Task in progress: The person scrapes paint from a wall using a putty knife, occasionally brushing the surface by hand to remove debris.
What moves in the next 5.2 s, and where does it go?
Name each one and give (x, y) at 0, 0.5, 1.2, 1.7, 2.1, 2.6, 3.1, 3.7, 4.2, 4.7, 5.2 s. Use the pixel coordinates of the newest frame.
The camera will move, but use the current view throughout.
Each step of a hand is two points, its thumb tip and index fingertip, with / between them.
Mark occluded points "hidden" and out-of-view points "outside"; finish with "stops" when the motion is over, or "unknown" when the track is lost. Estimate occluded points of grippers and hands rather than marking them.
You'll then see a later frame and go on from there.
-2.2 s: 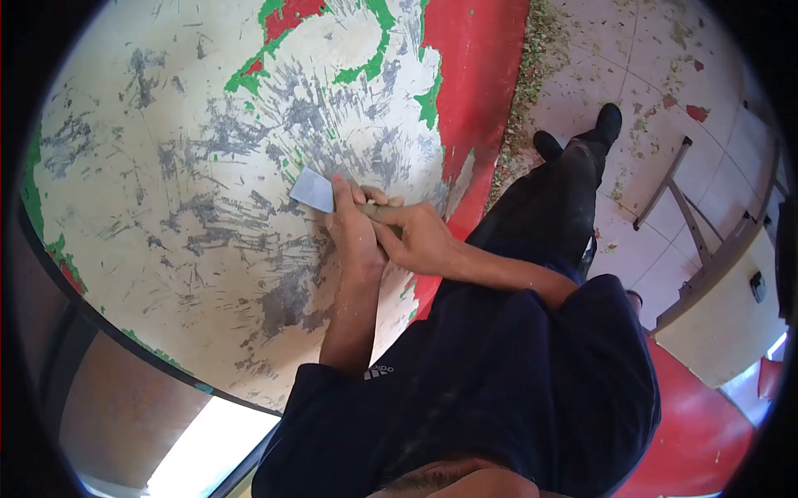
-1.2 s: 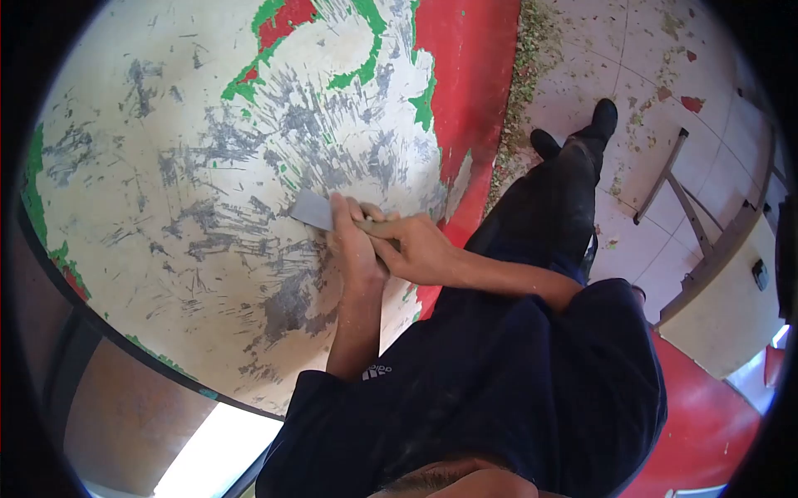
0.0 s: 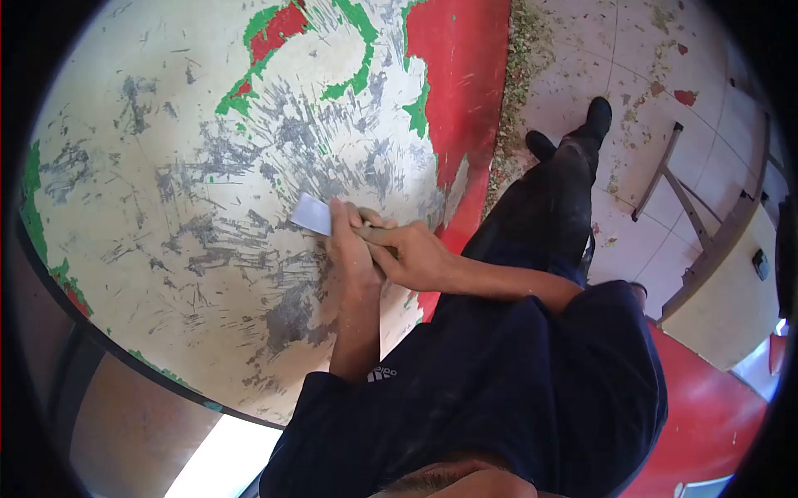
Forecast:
metal putty knife with wooden handle: (335, 223) (325, 227) (353, 185) (353, 178) (360, 181) (356, 178) (363, 188) (354, 151) (347, 131) (326, 74) (327, 59)
left hand: (326, 191)/(347, 214) (318, 200)/(344, 221) (349, 172)/(370, 192) (351, 158)/(373, 176) (359, 162)/(378, 185) (356, 159)/(375, 181) (361, 166)/(377, 182) (349, 127)/(371, 146) (335, 107)/(362, 124) (324, 54)/(347, 68) (329, 36)/(350, 50)
right hand: (373, 243)/(353, 228) (368, 249)/(347, 233) (389, 216)/(373, 197) (386, 201)/(370, 189) (393, 211)/(377, 195) (388, 207)/(372, 187) (393, 205)/(382, 198) (386, 175)/(368, 154) (381, 155)/(363, 134) (371, 98)/(349, 72) (379, 85)/(353, 58)

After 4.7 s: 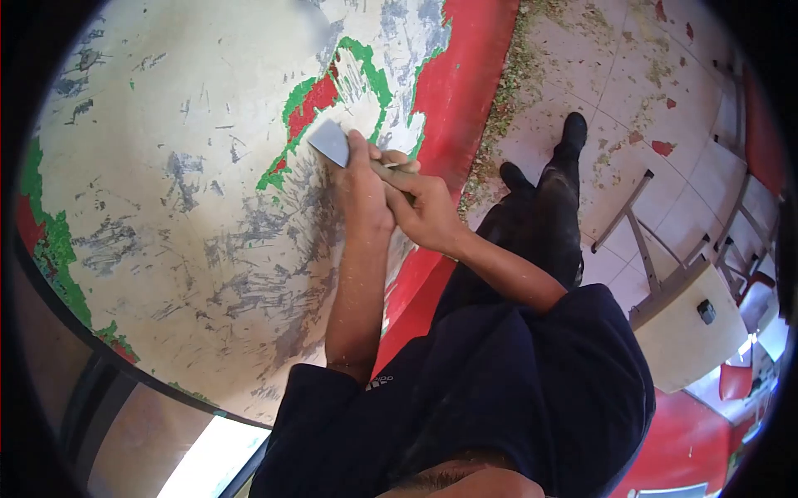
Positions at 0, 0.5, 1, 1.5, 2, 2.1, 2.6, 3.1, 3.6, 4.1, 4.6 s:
metal putty knife with wooden handle: (353, 156) (354, 140) (338, 101) (363, 118) (365, 155) (348, 125) (353, 145) (356, 147) (361, 134) (368, 130) (409, 115)
left hand: (352, 134)/(370, 152) (358, 116)/(375, 135) (339, 80)/(360, 98) (361, 97)/(381, 118) (364, 124)/(381, 147) (349, 103)/(369, 126) (350, 117)/(371, 137) (348, 115)/(367, 135) (361, 108)/(382, 129) (368, 107)/(389, 126) (413, 108)/(423, 121)
right hand: (389, 187)/(374, 160) (396, 173)/(377, 144) (383, 153)/(363, 127) (399, 152)/(381, 128) (401, 186)/(381, 164) (387, 159)/(370, 134) (388, 177)/(372, 165) (388, 175)/(369, 152) (397, 164)/(381, 148) (408, 162)/(389, 142) (440, 137)/(427, 121)

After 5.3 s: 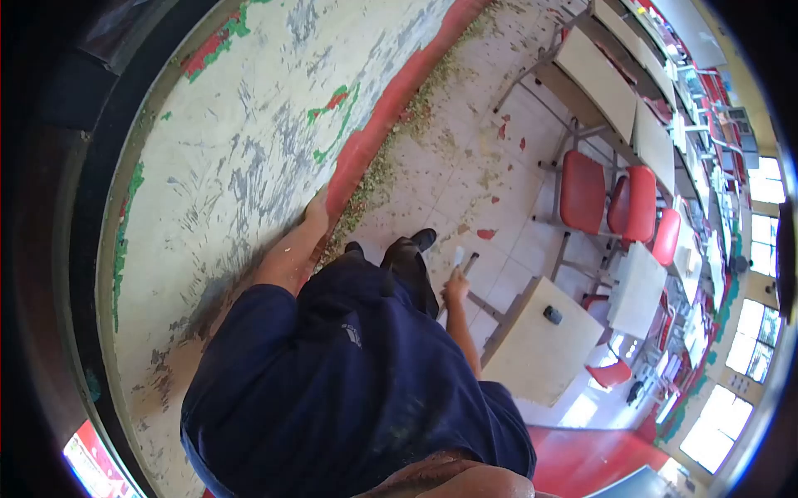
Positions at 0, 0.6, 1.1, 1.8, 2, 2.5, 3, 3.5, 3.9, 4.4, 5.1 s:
metal putty knife with wooden handle: (456, 266) (449, 307) (455, 329) (453, 319) (454, 339) (397, 194) (323, 158) (316, 163) (317, 155) (322, 142) (320, 164)
left hand: (332, 215)/(331, 200) (317, 286)/(312, 287) (329, 296)/(321, 297) (349, 233)/(343, 197) (339, 242)/(330, 217) (375, 173)/(389, 171) (327, 143)/(336, 157) (321, 144)/(331, 163) (322, 140)/(333, 159) (325, 131)/(336, 151) (321, 143)/(331, 163)
right hand: (457, 267)/(448, 274) (443, 310)/(445, 303) (450, 333)/(453, 325) (448, 327)/(453, 317) (447, 342)/(447, 338) (401, 227)/(406, 197) (329, 188)/(331, 163) (327, 197)/(325, 186) (331, 191)/(329, 185) (335, 184)/(332, 180) (337, 193)/(334, 189)

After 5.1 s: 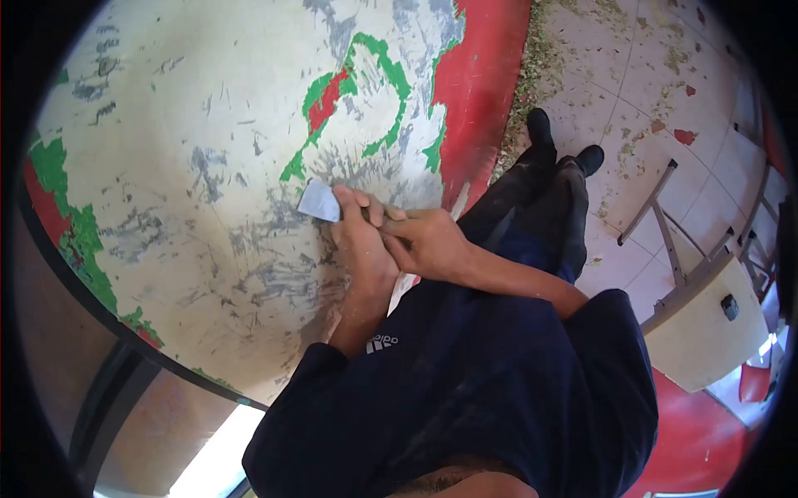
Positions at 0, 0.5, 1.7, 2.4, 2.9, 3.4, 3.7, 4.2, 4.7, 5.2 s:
metal putty knife with wooden handle: (345, 212) (338, 209) (340, 202) (328, 148) (347, 152) (356, 159) (358, 162) (365, 158) (361, 138) (356, 106)
left hand: (331, 186)/(361, 200) (328, 184)/(359, 200) (331, 174)/(358, 193) (330, 133)/(355, 154) (343, 125)/(366, 145) (351, 135)/(375, 153) (354, 138)/(378, 155) (363, 122)/(385, 142) (364, 111)/(382, 129) (364, 90)/(381, 108)
right hand: (386, 233)/(381, 227) (383, 235)/(378, 231) (376, 228)/(370, 219) (371, 195)/(366, 186) (387, 191)/(382, 184) (395, 195)/(392, 193) (397, 201)/(397, 199) (403, 188)/(403, 189) (400, 174)/(394, 170) (394, 150)/(398, 154)

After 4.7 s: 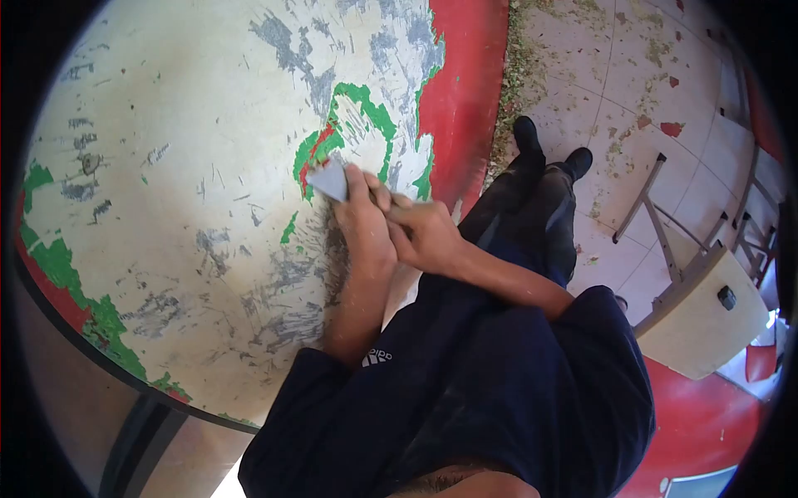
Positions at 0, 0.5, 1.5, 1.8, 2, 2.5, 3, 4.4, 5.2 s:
metal putty knife with wooden handle: (352, 193) (344, 162) (362, 178) (365, 186) (361, 181) (337, 170) (353, 194) (346, 227) (322, 201)
left hand: (352, 166)/(371, 183) (350, 145)/(368, 163) (357, 148)/(381, 164) (362, 164)/(384, 177) (360, 159)/(384, 171) (332, 145)/(356, 159) (346, 162)/(370, 177) (335, 199)/(362, 212) (326, 190)/(350, 206)
right hand: (393, 224)/(387, 219) (385, 202)/(389, 204) (400, 213)/(394, 210) (407, 219)/(396, 214) (407, 211)/(402, 209) (393, 210)/(385, 206) (394, 225)/(393, 226) (389, 252)/(390, 255) (371, 231)/(365, 230)

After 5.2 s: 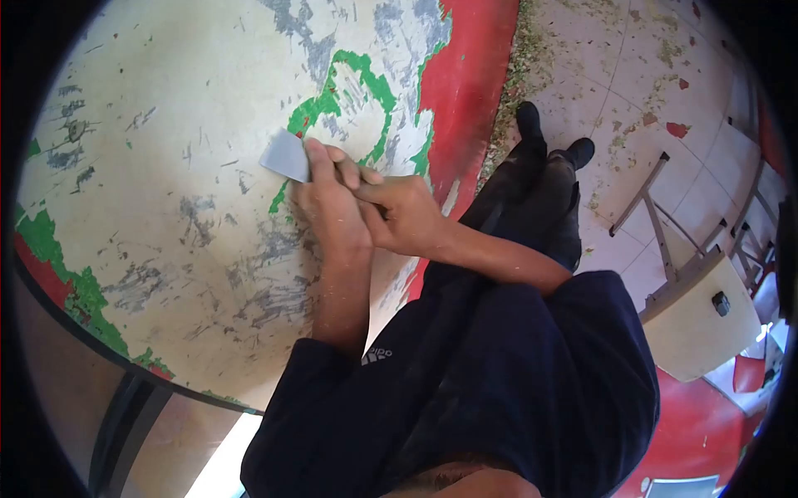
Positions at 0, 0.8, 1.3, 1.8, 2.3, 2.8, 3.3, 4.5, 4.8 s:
metal putty knife with wooden handle: (314, 169) (331, 178) (334, 175) (337, 170) (325, 146) (341, 161) (354, 117) (361, 104) (365, 90)
left hand: (319, 158)/(343, 175) (327, 152)/(351, 168) (327, 148)/(350, 162) (333, 145)/(357, 158) (323, 131)/(348, 143) (338, 135)/(361, 147) (359, 95)/(375, 108) (357, 80)/(379, 93) (368, 72)/(383, 85)
right hand: (364, 203)/(358, 202) (373, 215)/(367, 211) (374, 207)/(376, 209) (380, 204)/(376, 203) (370, 181)/(369, 185) (381, 190)/(379, 193) (391, 157)/(384, 153) (404, 143)/(387, 120) (406, 133)/(388, 113)

